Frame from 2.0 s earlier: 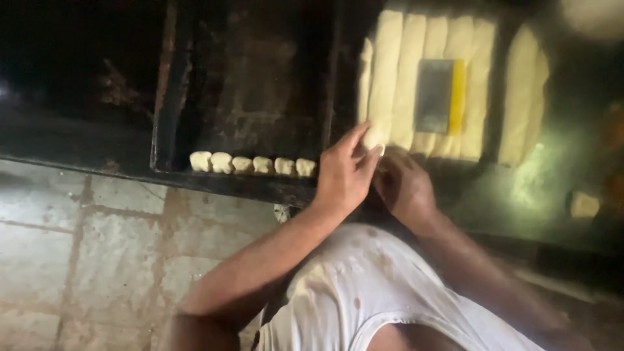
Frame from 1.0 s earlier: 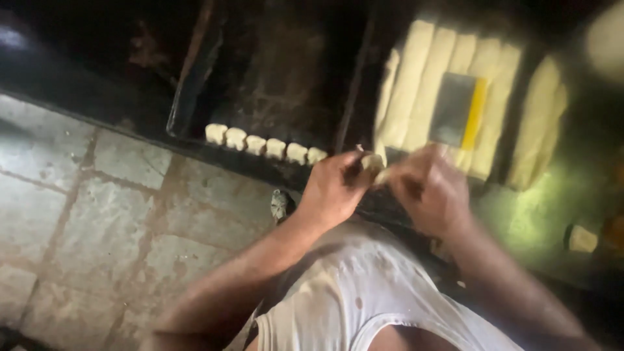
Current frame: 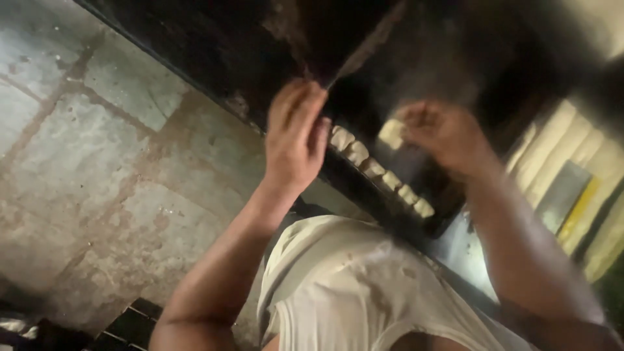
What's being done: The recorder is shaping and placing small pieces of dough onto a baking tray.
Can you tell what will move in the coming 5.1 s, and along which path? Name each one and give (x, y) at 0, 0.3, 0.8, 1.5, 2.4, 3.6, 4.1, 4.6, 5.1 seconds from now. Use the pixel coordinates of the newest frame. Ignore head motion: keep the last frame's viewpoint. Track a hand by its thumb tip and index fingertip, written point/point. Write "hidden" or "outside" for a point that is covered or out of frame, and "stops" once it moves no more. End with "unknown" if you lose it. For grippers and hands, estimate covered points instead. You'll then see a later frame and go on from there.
small dough piece: (392, 134) hidden hidden hidden (304, 92) stops
small dough piece: hidden hidden hidden hidden (565, 292) (446, 166) (482, 196) (496, 206) (486, 192)
left hand: (319, 117)/(316, 89) (306, 106)/(307, 88) (319, 106)/(322, 106) (336, 109)/(348, 92) (419, 148)/(431, 131) (442, 169)/(435, 158) (469, 205)/(489, 168) (483, 204)/(483, 195) (469, 193)/(484, 185)
right hand: (399, 132)/(399, 115) (344, 127)/(352, 102) (414, 152)/(419, 143) (446, 141)/(448, 132) (570, 308)/(583, 299) (454, 242)/(448, 234) (470, 200)/(477, 189) (481, 207)/(489, 194) (477, 212)/(496, 202)

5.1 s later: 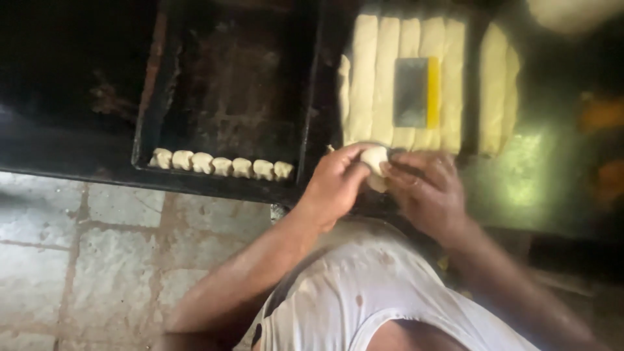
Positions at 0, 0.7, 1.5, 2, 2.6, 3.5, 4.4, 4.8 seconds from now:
small dough piece: (375, 163) (345, 146) (326, 168) (325, 164) (324, 160) (379, 120) stops
long dough strip: (453, 86) (453, 86) (453, 86) (453, 86) (453, 86) (454, 153) (553, 182) (551, 181)
left hand: (371, 168)/(384, 152) (348, 146)/(349, 131) (326, 150)/(324, 125) (329, 148)/(328, 135) (319, 162)/(325, 154) (414, 156)/(434, 122) (448, 197)/(448, 176) (448, 191)/(444, 179)
right hand: (390, 180)/(392, 166) (394, 198)/(396, 174) (356, 166)/(350, 148) (385, 138)/(380, 120) (459, 174)/(456, 164) (478, 182)/(470, 152) (536, 216)/(556, 197) (492, 205)/(506, 185)

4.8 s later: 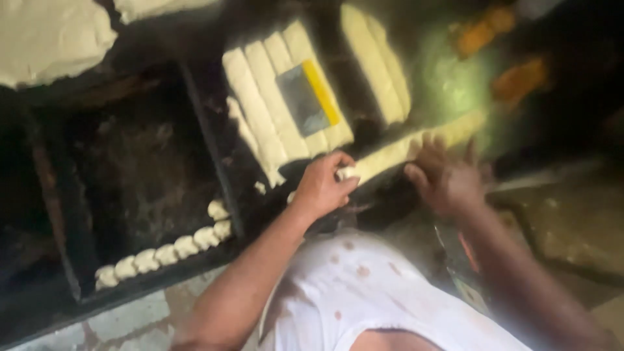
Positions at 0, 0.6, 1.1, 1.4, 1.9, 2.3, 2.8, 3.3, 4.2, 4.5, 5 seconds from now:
dough scraper with yellow handle: (307, 98) (307, 98) (307, 98) (307, 98) (331, 50) (348, 156) (371, 143) (434, 108) (245, 112) stops
long dough strip: (414, 145) (388, 149) (375, 155) (331, 142) (331, 142) (331, 142) hidden hidden hidden hidden hidden
small dough piece: hidden hidden hidden hidden hidden hidden (299, 164) (299, 164) (287, 188) (302, 176) (289, 172)
left hand: (356, 179)/(351, 168) (347, 178)/(339, 168) (333, 179)/(330, 177) (310, 172)/(311, 169) (310, 179)/(308, 168) (308, 166)/(302, 161) (290, 169)/(282, 164) (285, 171)/(277, 168) (288, 193)/(278, 169) (298, 182)/(284, 158) (294, 171)/(298, 169)
right hand: (407, 171)/(414, 146) (369, 187)/(371, 161) (348, 208)/(346, 171) (335, 225)/(328, 187) (338, 68)/(357, 24) (372, 146)/(381, 115) (400, 133)/(411, 105) (455, 88)/(465, 65) (314, 117)/(312, 81) (317, 166)/(311, 156) (313, 177)/(306, 158)

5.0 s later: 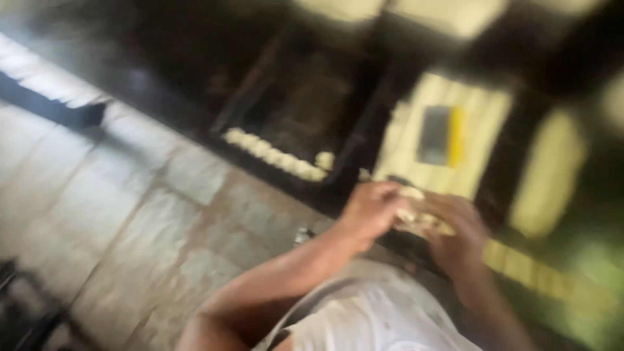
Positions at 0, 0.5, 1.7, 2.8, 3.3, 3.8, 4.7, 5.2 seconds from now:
small dough piece: (410, 198) (447, 203) (401, 191) (392, 194) (391, 169) (394, 167) (382, 159) (396, 159)
left hand: (409, 201)/(409, 202) (437, 206)/(438, 197) (401, 180)/(395, 168) (386, 185)/(382, 157) (379, 158)/(382, 150) (393, 165)/(396, 160) (375, 162)/(374, 156) (392, 157)/(396, 152)
right hand: (419, 217)/(429, 199) (448, 207)/(450, 198) (422, 221)/(421, 213) (407, 200)/(400, 181) (440, 165)/(429, 157) (492, 229)/(491, 220) (495, 238)/(493, 228) (507, 247)/(510, 239)

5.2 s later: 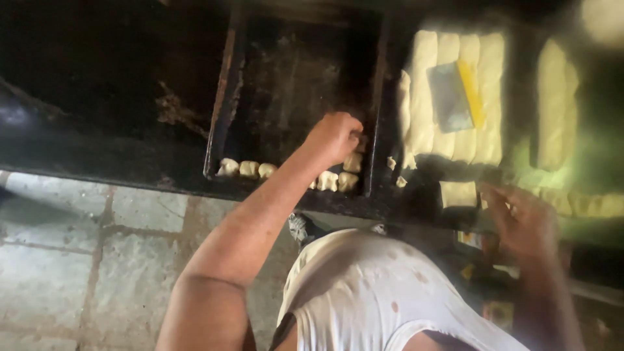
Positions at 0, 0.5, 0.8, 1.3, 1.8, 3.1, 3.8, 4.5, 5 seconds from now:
small dough piece: (359, 143) (340, 137) (322, 130) stops
small dough piece: (458, 194) (456, 190) (393, 190) (319, 151) (401, 168) (382, 165) (344, 116) (331, 125) hidden
left hand: (356, 138)/(358, 131) (366, 139)/(365, 127) (384, 200)/(382, 179) (320, 165)/(318, 144) (396, 174)/(400, 167) (380, 166)/(385, 157) (324, 113)/(321, 96) (336, 114)/(333, 112) (325, 102)/(317, 104)
right hand: (488, 196)/(488, 187) (467, 193)/(469, 188) (406, 189)/(402, 177) (378, 199)/(373, 192) (409, 173)/(415, 162) (392, 172)/(392, 168) (381, 117)/(375, 96) (486, 190)/(480, 187) (480, 190)/(483, 180)

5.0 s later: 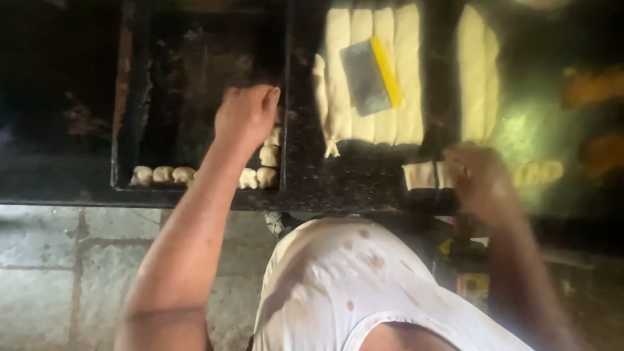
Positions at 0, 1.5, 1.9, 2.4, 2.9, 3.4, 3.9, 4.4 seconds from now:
small dough piece: (420, 175) (361, 159) (366, 159) (352, 152) (307, 148) (278, 76) (284, 91) (276, 83)
small dough piece: (446, 175) (446, 175) (446, 175) (446, 175) (446, 175) (446, 175) (446, 175) (452, 153)
left hand: (280, 95)/(272, 98) (358, 157)/(361, 152) (359, 154)/(357, 146) (348, 161)/(350, 146) (308, 158)/(303, 150) (268, 84)/(264, 65) (286, 89)/(286, 79) (307, 107)/(304, 93)
right hand: (452, 163)/(453, 152) (368, 148)/(366, 134) (375, 165)/(375, 155) (357, 163)/(360, 145) (309, 144)/(302, 125) (333, 57)/(317, 48) (474, 151)/(476, 145) (457, 164)/(465, 145)

